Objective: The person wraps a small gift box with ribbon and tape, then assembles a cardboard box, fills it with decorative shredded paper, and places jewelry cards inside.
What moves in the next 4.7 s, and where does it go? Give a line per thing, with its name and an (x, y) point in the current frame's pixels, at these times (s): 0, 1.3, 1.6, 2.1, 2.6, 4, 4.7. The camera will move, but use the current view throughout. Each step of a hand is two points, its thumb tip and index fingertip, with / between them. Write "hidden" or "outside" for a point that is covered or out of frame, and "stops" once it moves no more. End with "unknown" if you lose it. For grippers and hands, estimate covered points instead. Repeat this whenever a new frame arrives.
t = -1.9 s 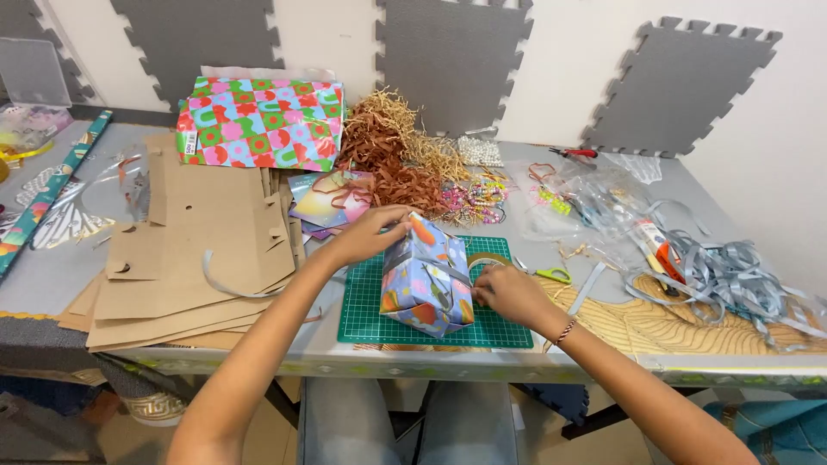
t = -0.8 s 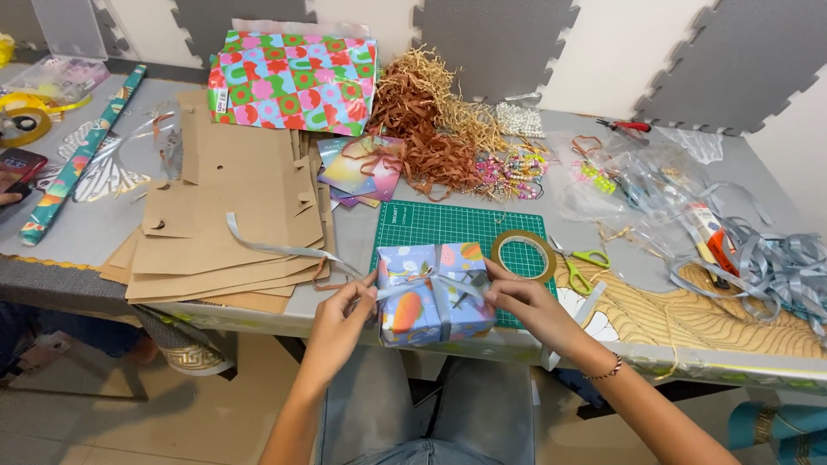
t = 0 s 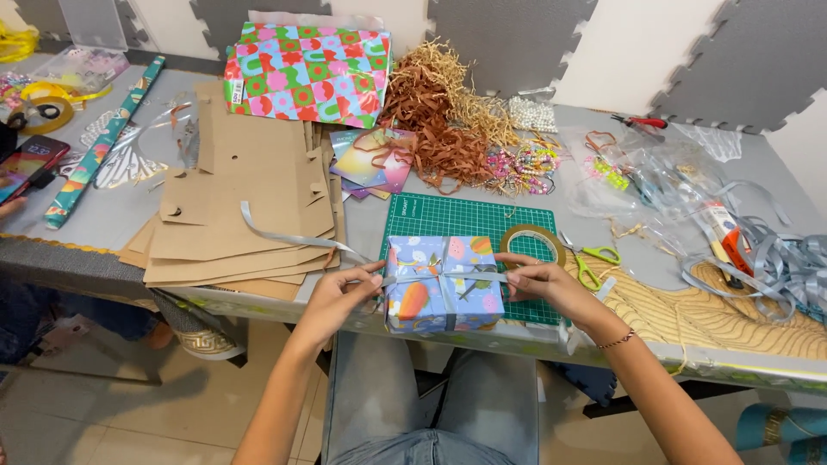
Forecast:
silver-blue satin ribbon: (442, 274) (448, 292) (452, 312) (462, 274) (467, 277) (463, 279) (460, 278)
left hand: (382, 279)/(382, 290) (388, 274)/(386, 288) (395, 288)/(388, 289) (399, 273)/(408, 273) (390, 272)/(396, 274) (459, 281)/(452, 285) (462, 277)/(453, 284)
right hand: (508, 275)/(508, 297) (517, 291)/(505, 297) (522, 298)/(512, 298) (515, 289)/(500, 286) (518, 291)/(511, 290) (521, 291)/(520, 287) (560, 273)/(550, 297)

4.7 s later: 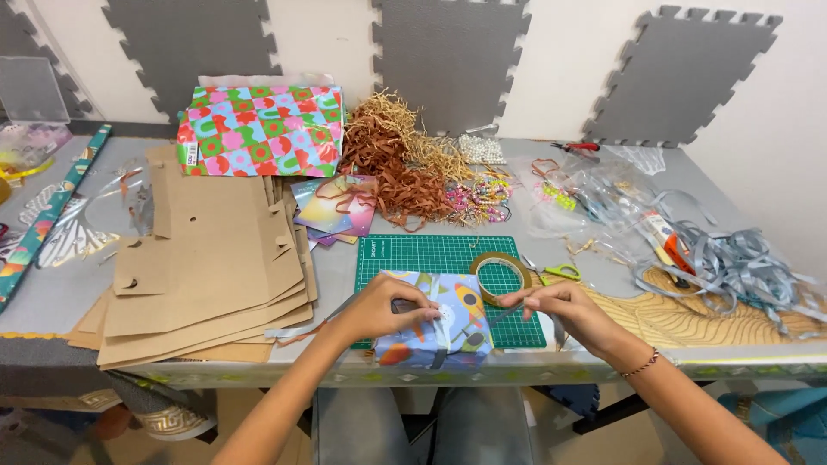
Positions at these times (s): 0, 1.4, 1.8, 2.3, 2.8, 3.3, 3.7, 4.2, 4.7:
silver-blue satin ribbon: (437, 314) (469, 265) (441, 278) (433, 298) (442, 314) (446, 318) (445, 320) (448, 317) (451, 312)
left hand: (438, 313)/(430, 321) (464, 233)/(479, 232) (416, 219)/(450, 253) (435, 267)/(438, 284) (334, 280)/(339, 299) (340, 286)/(366, 306) (385, 317)/(377, 312) (415, 299)/(405, 318) (435, 306)/(424, 319)
right hand: (529, 297)/(523, 321) (427, 267)/(420, 266) (454, 265)/(431, 262) (445, 287)/(435, 292) (516, 314)/(501, 322) (492, 314)/(496, 321) (483, 324)/(495, 318) (480, 322)/(491, 313) (484, 311)/(484, 329)

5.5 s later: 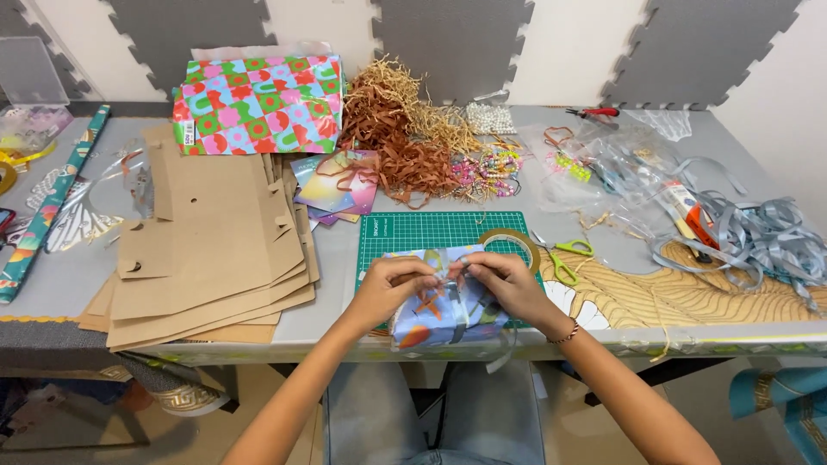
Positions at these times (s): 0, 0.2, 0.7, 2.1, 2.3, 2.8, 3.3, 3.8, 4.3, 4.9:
silver-blue satin ribbon: (447, 282) (446, 285) (446, 278) (435, 274) (432, 270) (434, 272) (436, 270) (430, 281) (433, 277) (431, 273)
left hand: (438, 277)/(440, 279) (438, 283)/(443, 281) (435, 278)/(439, 266) (420, 270)/(411, 248) (418, 257)/(424, 252) (423, 262)/(435, 260) (403, 239)/(411, 240) (387, 238)/(401, 244) (400, 255)/(393, 267) (375, 286)/(362, 254)
right hand: (465, 268)/(454, 278) (457, 287)/(448, 281) (463, 277)/(441, 265) (443, 271)/(429, 266) (450, 273)/(436, 266) (450, 276)/(436, 272) (469, 295)/(457, 295) (476, 322)/(462, 326) (485, 330)/(488, 300) (485, 309)/(507, 260)

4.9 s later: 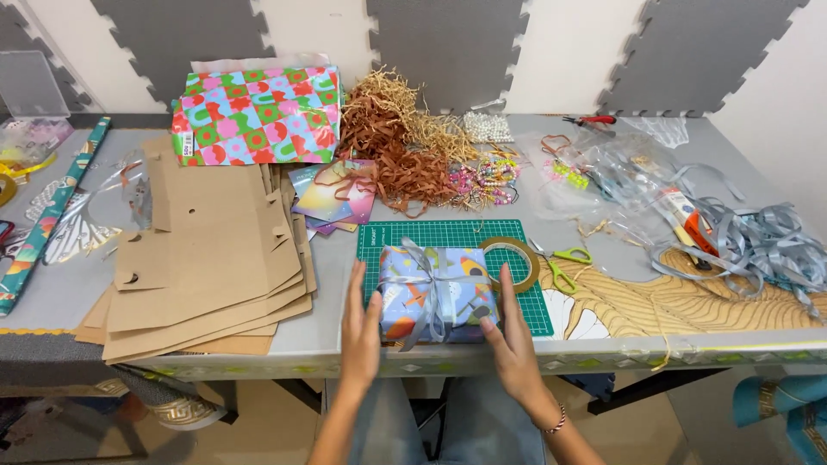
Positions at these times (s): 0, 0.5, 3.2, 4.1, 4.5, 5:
gift box in blue patterned paper: (435, 294) (441, 289) (535, 107) (542, 132) stops
silver-blue satin ribbon: (430, 280) (436, 278) (540, 94) (545, 114) stops
left hand: (374, 294)/(361, 263) (398, 303)/(386, 272) (444, 326)/(449, 325) (414, 289)/(426, 294) (336, 329)/(334, 323) (336, 339)/(346, 332)
right hand: (484, 317)/(506, 267) (457, 336)/(499, 272) (528, 139)/(533, 116) (460, 234)/(456, 237) (309, 255)/(318, 272) (288, 255)/(310, 260)

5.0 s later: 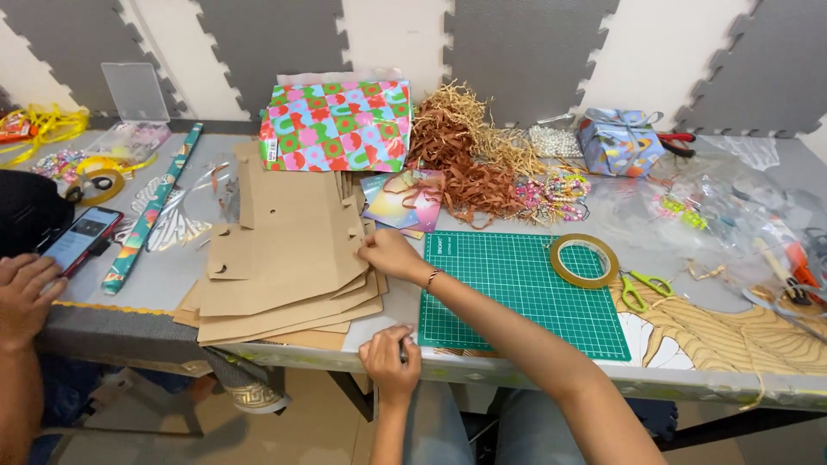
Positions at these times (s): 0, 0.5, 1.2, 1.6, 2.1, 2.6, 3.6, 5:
brown cardboard box blank: (287, 240) (300, 231) (441, 248) (475, 302) (459, 299) (464, 287) stops
left hand: (403, 337)/(412, 331) (402, 330)/(400, 321) (368, 204)/(377, 192) (400, 239)/(390, 223) (522, 373)/(522, 365) (538, 321)/(516, 332) (515, 365)/(523, 322) (513, 368)/(518, 326)
right hand: (361, 252)/(381, 259) (413, 186)/(383, 163) (618, 304)/(613, 263) (591, 358)/(574, 351) (570, 356)/(552, 335) (533, 348)/(526, 349) stops

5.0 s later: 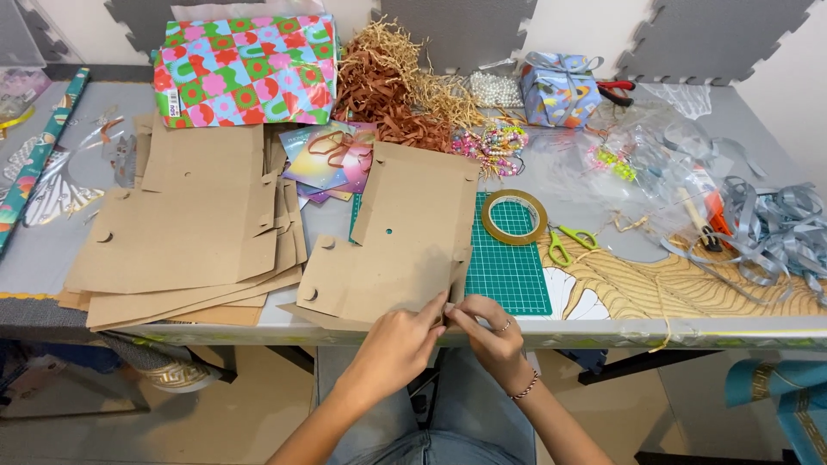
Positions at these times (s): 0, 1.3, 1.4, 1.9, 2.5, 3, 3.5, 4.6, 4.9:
left hand: (440, 330)/(447, 288) (444, 322)/(453, 277) (447, 328)/(466, 281) (454, 286)/(459, 267) (446, 220)/(426, 239) (442, 224)/(447, 223) (444, 260)/(444, 260) (441, 268)/(444, 271) (443, 269)/(446, 269)
right hand: (457, 316)/(451, 309) (469, 251)/(466, 250) (464, 243)/(461, 245) (467, 232)/(428, 207) (459, 275)/(441, 268) (457, 269)/(451, 270) (463, 279)/(458, 280) (459, 294)/(449, 290) (457, 295)/(449, 295)

